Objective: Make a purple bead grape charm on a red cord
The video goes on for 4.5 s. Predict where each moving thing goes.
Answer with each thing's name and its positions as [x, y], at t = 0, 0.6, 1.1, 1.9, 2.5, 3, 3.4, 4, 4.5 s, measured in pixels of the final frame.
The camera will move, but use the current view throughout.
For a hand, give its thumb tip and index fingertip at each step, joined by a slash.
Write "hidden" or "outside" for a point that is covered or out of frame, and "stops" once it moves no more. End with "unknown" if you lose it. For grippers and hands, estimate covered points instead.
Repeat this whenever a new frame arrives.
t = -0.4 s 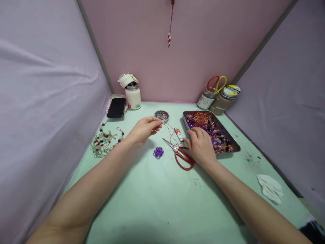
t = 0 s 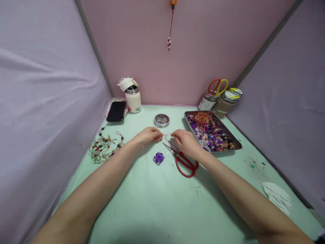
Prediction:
red cord: [167, 136] [162, 123] [165, 119] [174, 121] [175, 125] [173, 115] [169, 118] [175, 120] [176, 119]
purple bead cluster: [158, 158] [158, 158] [158, 138] stops
right hand: [176, 137]/[172, 137] [166, 129]/[162, 126] [159, 144]/[158, 137] [165, 108]/[167, 113] [167, 109]/[170, 114] [169, 105]/[168, 108] [166, 108]/[167, 111] [170, 104]/[171, 107] [170, 102]/[172, 107]

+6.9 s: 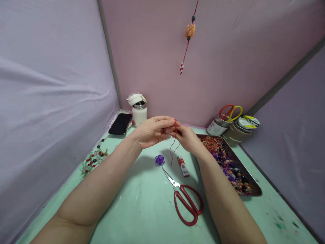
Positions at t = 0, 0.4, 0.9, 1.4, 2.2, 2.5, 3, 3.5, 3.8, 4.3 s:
red cord: [175, 141] [170, 139] [166, 145] [163, 138] [166, 141] [168, 143] [168, 143] [170, 142] [170, 142] [177, 136]
left hand: [176, 121]/[176, 125] [175, 127]/[174, 129] [172, 122]/[172, 125] [168, 123]/[167, 125] [168, 125]/[168, 126] [171, 127]/[172, 128] [171, 127]/[172, 128] [174, 128]/[175, 129] [175, 129]/[177, 131] [178, 134]/[177, 135]
right hand: [171, 134]/[170, 134] [178, 126]/[178, 125] [169, 131]/[163, 131] [162, 160]/[162, 164] [175, 133]/[180, 140] [174, 131]/[178, 137] [172, 133]/[176, 138] [172, 131]/[172, 129] [174, 125]/[172, 126] [202, 111]/[199, 112]

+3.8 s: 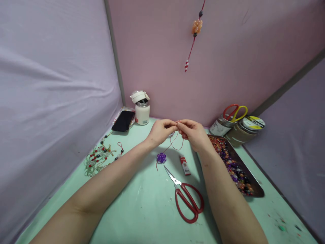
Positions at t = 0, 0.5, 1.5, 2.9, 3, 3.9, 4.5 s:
red cord: [173, 140] [180, 134] [184, 138] [172, 139] stops
left hand: [178, 127]/[180, 129] [181, 132]/[180, 133] [184, 140]/[183, 141] [177, 125]/[178, 125] [176, 125]/[178, 124] [176, 123]/[176, 123] [178, 126]/[177, 127]
right hand: [177, 123]/[175, 124] [207, 109]/[203, 111] [204, 117]/[201, 117] [177, 125]/[179, 128] [178, 124]/[179, 127] [178, 126]/[180, 129] [179, 127]/[178, 127]

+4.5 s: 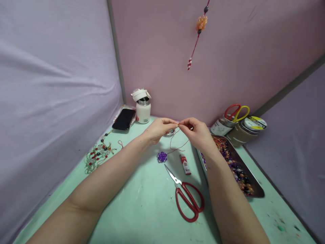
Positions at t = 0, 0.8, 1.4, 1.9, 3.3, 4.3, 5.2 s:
red cord: [172, 139] [181, 137] [180, 137] [180, 137] [184, 145] [185, 148] [176, 137]
right hand: [181, 126]/[180, 126] [190, 121]/[191, 124] [188, 121]/[189, 124] [187, 122]/[188, 126] [181, 123]/[183, 127] [182, 123]/[183, 128] [182, 120]/[181, 124]

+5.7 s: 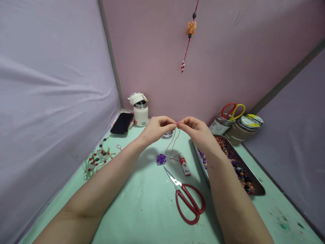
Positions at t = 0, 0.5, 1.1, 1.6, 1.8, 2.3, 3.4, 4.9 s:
red cord: [174, 138] [177, 140] [170, 138] [176, 140] [168, 144] [165, 145] [165, 141] [172, 138]
left hand: [177, 125]/[177, 126] [179, 128]/[180, 129] [175, 124]/[174, 125] [173, 122]/[172, 124] [173, 123]/[171, 125] [172, 123]/[171, 126] [165, 125]/[164, 127] [173, 124]/[174, 123]
right hand: [178, 124]/[179, 127] [177, 126]/[179, 128] [175, 127]/[173, 128] [182, 131]/[182, 132] [176, 131]/[175, 126] [169, 132]/[162, 132] [172, 157]/[175, 161] [170, 127]/[175, 131]

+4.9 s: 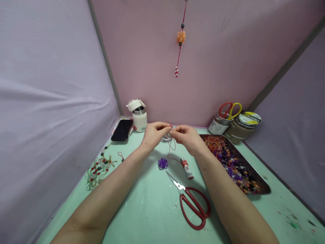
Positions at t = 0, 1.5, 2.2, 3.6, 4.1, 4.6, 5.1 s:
red cord: [171, 142] [183, 143] [174, 143] [173, 154] [174, 155] [173, 155] [174, 152]
left hand: [172, 128]/[172, 127] [182, 147]/[181, 148] [177, 130]/[176, 130] [174, 128]/[174, 126] [172, 127]/[173, 126] [173, 125]/[172, 127] [175, 129]/[174, 129]
right hand: [169, 131]/[174, 135] [225, 106]/[225, 110] [184, 126]/[184, 124] [176, 126]/[178, 127] [180, 125]/[181, 123] [178, 125]/[179, 123] [174, 129]/[173, 127]

